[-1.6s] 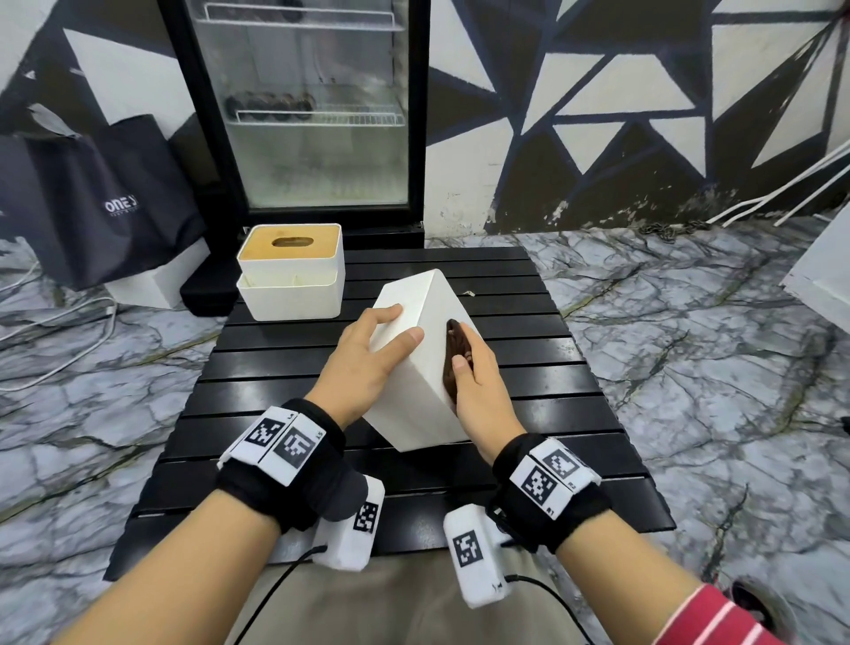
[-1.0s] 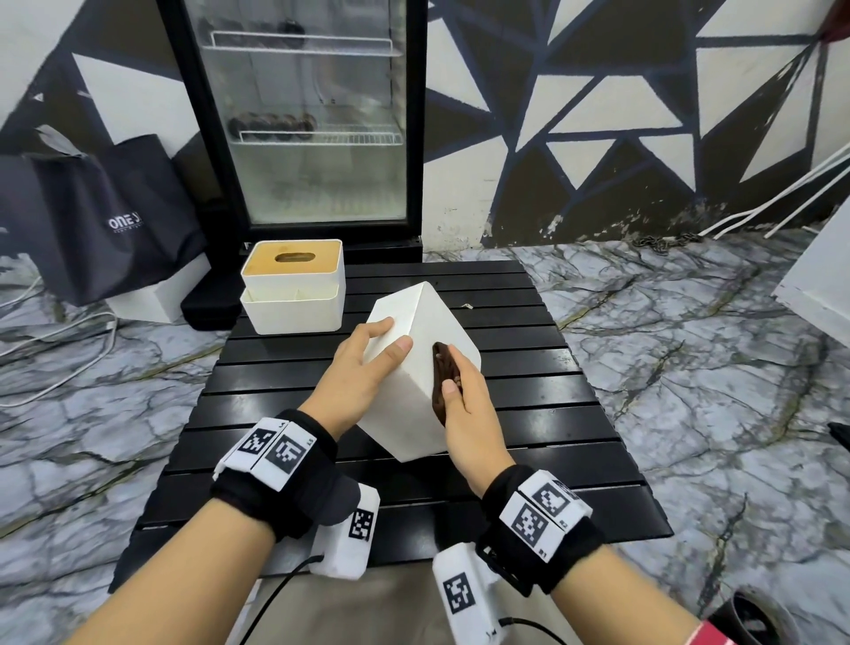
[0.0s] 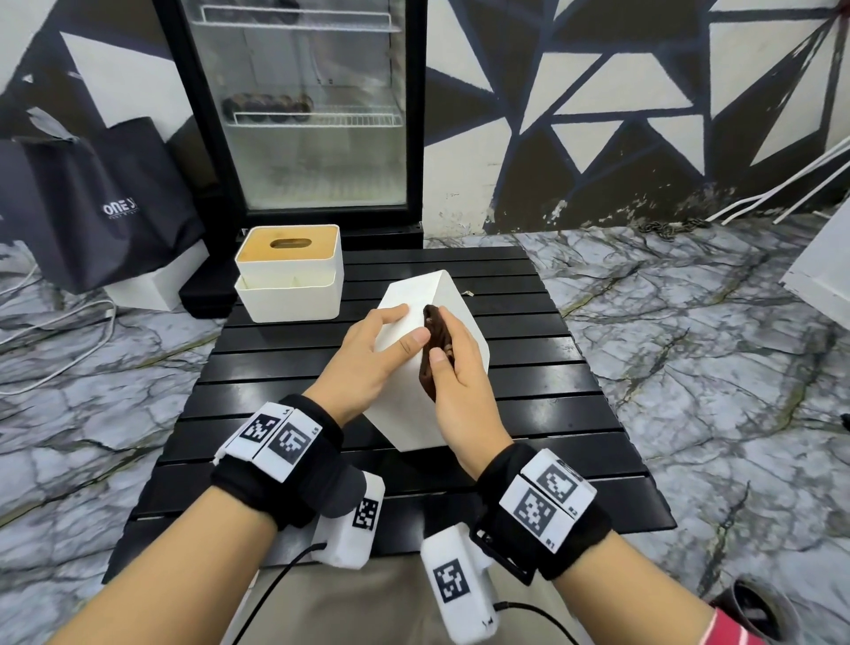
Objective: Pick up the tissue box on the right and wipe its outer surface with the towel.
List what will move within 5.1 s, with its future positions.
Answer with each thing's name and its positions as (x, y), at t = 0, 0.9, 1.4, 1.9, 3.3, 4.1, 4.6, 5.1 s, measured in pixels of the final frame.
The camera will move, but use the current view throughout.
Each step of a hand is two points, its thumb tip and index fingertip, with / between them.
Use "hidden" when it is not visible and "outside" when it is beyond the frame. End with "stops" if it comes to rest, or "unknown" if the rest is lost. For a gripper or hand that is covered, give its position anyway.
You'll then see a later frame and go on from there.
white tissue box with wooden lid: (421, 362) (422, 361) (423, 360) (421, 360) (450, 387) (452, 392) (443, 399) (444, 398)
dark brown towel: (434, 347) (465, 327) (461, 362) (448, 353) (468, 342) (537, 346) (525, 411) (492, 360)
left hand: (428, 326)/(412, 305) (425, 329)/(412, 306) (426, 328)/(413, 304) (426, 327)/(411, 306) (499, 388)/(465, 318) (418, 398)/(418, 316) (441, 358)/(415, 300) (486, 376)/(439, 314)
right hand: (434, 349)/(434, 307) (467, 333)/(468, 301) (464, 367)/(465, 330) (450, 360)/(450, 319) (485, 339)/(459, 313) (543, 333)/(513, 319) (521, 403)/(487, 384) (483, 355)/(476, 335)

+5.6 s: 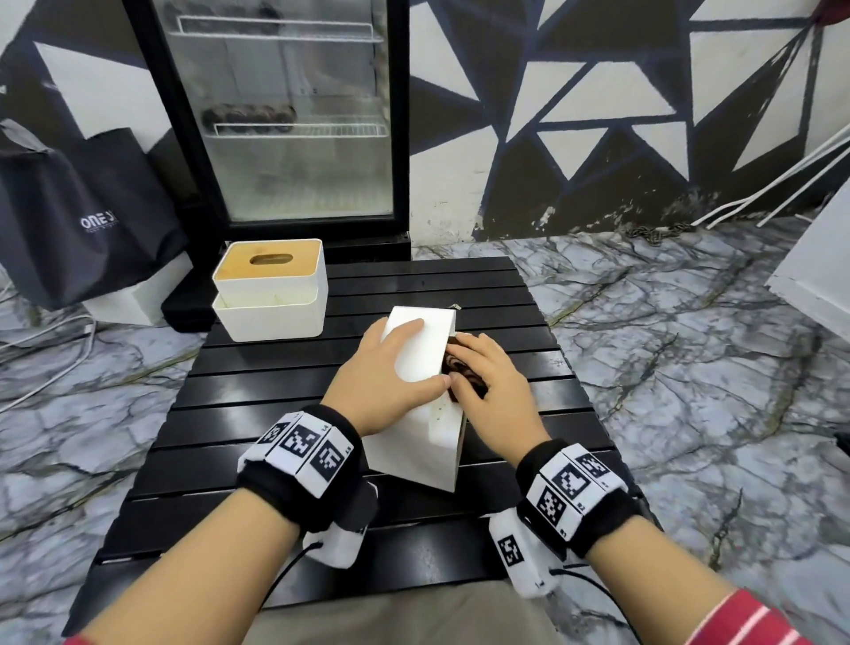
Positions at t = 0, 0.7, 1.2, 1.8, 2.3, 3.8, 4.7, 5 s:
dark brown towel: (464, 371) (461, 371) (458, 375) (464, 363) (465, 358) (456, 414) (450, 414) (447, 425)
left hand: (448, 376)/(423, 317) (446, 379)/(424, 318) (446, 381)/(423, 318) (446, 380)/(424, 318) (443, 378)/(423, 317) (436, 354)/(409, 314) stops
right hand: (454, 373)/(443, 342) (455, 368)/(439, 342) (456, 358)/(441, 343) (452, 355)/(441, 335) (450, 352)/(441, 332) (442, 410)/(430, 381) (442, 406)/(426, 386) (444, 422)/(427, 397)

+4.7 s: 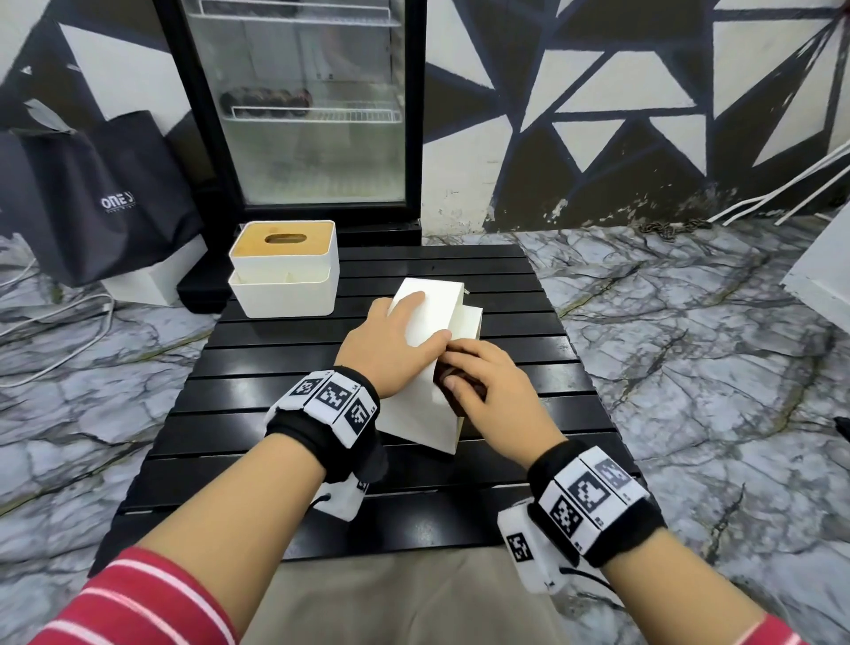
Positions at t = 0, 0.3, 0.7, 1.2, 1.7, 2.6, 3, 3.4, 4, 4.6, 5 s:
white tissue box with wooden lid: (425, 364) (427, 366) (428, 366) (430, 366) (434, 369) (425, 369) (442, 365) (443, 361) (430, 353) (415, 383) (412, 406)
dark brown towel: (456, 384) (450, 394) (452, 395) (463, 393) (511, 414) (515, 444) stops
left hand: (443, 329)/(420, 291) (443, 330)/(421, 292) (443, 332)/(424, 292) (444, 330)/(422, 291) (443, 328)/(421, 291) (412, 309)/(408, 301) (399, 324)/(405, 300) (400, 340)/(410, 307) (393, 308)/(389, 304) (376, 429)/(364, 315) (369, 444)/(371, 371)
right hand: (447, 378)/(433, 358) (449, 392)/(433, 369) (450, 394)/(431, 373) (453, 396)/(433, 378) (507, 416)/(491, 399) (436, 393)/(419, 374) (472, 378)/(452, 363) (477, 370)/(462, 350) (460, 334)/(480, 313) (447, 434)/(485, 328) (450, 454)/(467, 378)

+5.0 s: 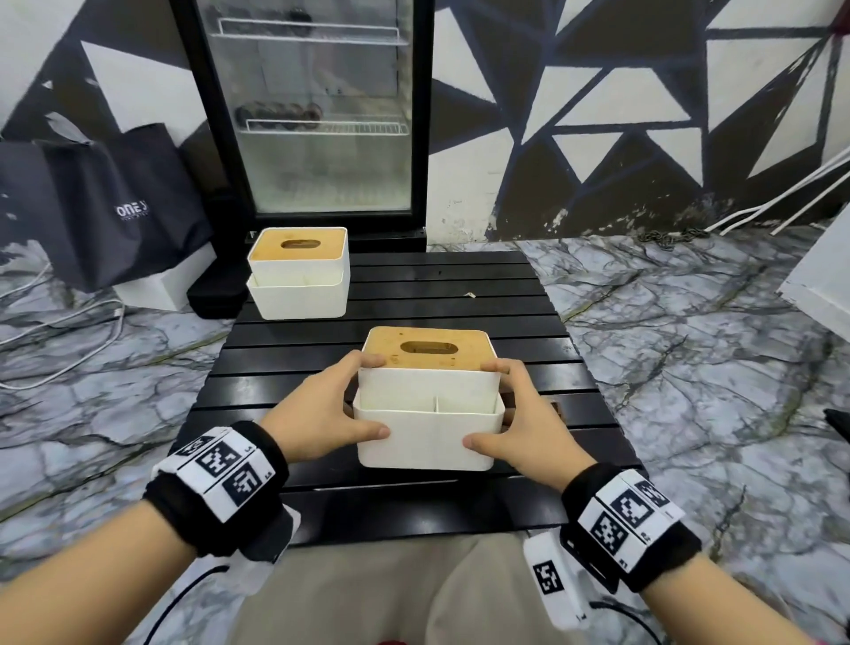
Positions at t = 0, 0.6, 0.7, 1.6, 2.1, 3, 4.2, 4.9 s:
dark brown towel: (550, 410) (550, 410) (550, 410) (526, 421) (539, 364) (446, 318) (483, 314) (468, 330)
left hand: (387, 433)/(389, 365) (389, 444)/(381, 383) (391, 423)/(375, 365) (407, 380)/(379, 342) (398, 370)/(372, 332) (397, 351)/(371, 317) (428, 379)/(425, 350) (420, 358)/(400, 325)
right hand: (464, 442)/(479, 372) (462, 437)/(481, 399) (488, 404)/(505, 382) (520, 437)/(501, 422) (518, 374)/(506, 351) (461, 368)/(440, 350) (477, 367)/(460, 350) (462, 391)/(438, 377)

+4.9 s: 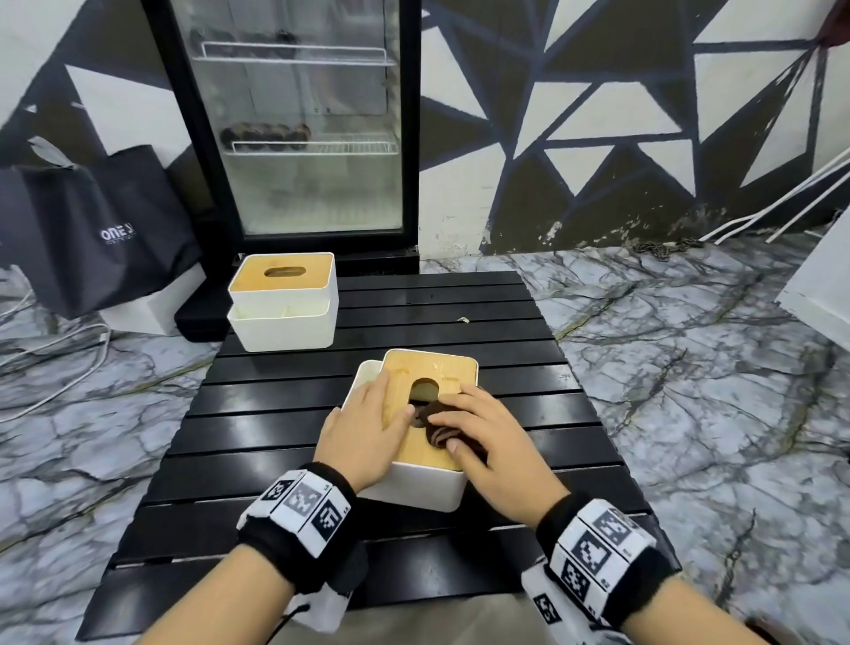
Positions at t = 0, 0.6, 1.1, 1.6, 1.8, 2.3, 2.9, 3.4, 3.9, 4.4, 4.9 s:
dark brown towel: (446, 428) (450, 379) (436, 445) (449, 377) (456, 389) (444, 429) (445, 436) (448, 399) (449, 395) (448, 441) (449, 384)
left hand: (409, 400)/(387, 361) (405, 397)/(389, 354) (405, 397)/(389, 356) (405, 396)/(391, 355) (403, 390)/(399, 351) (394, 387)/(351, 349) (392, 382)/(369, 344) (391, 382)/(371, 347) (393, 384)/(376, 348) (395, 387)/(380, 349) (401, 389)/(378, 352)
right hand: (454, 440)/(428, 422) (457, 387)/(435, 370) (447, 455)/(418, 439) (457, 384)/(434, 371) (466, 400)/(442, 386) (458, 427)/(424, 411) (461, 447)/(429, 427) (462, 409)/(435, 392) (462, 399)/(433, 387) (462, 452)/(430, 437) (462, 389)/(435, 376)

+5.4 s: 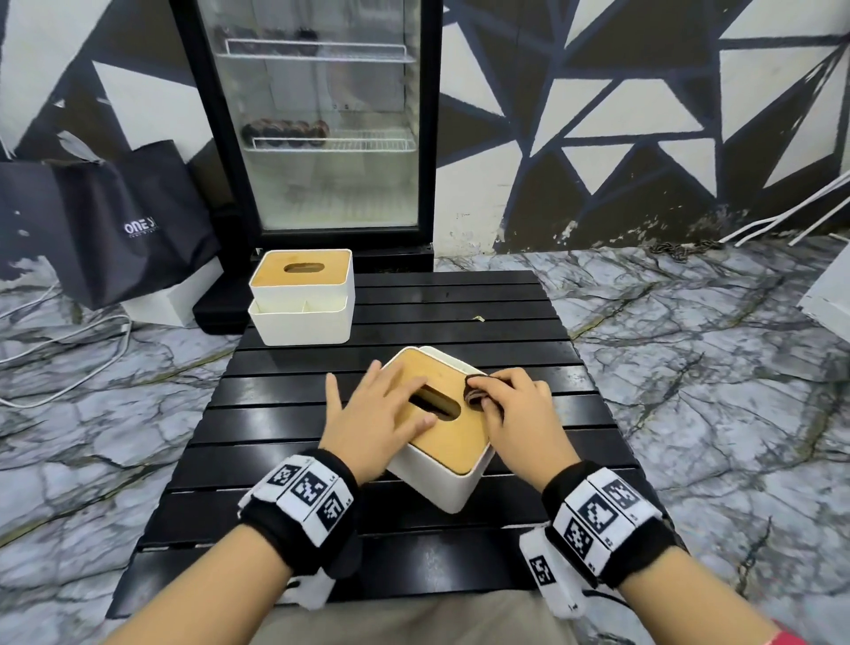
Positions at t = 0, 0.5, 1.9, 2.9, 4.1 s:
dark brown towel: (479, 391) (454, 416) (433, 442) (448, 368) (535, 471)
left hand: (429, 411)/(426, 372) (413, 397)/(390, 365) (404, 383)/(402, 350) (466, 423)/(432, 400) (416, 447)/(401, 386)
right hand: (486, 396)/(466, 379) (465, 422)/(435, 404) (447, 441)/(412, 422) (464, 373)/(438, 361) (545, 474)/(518, 453)

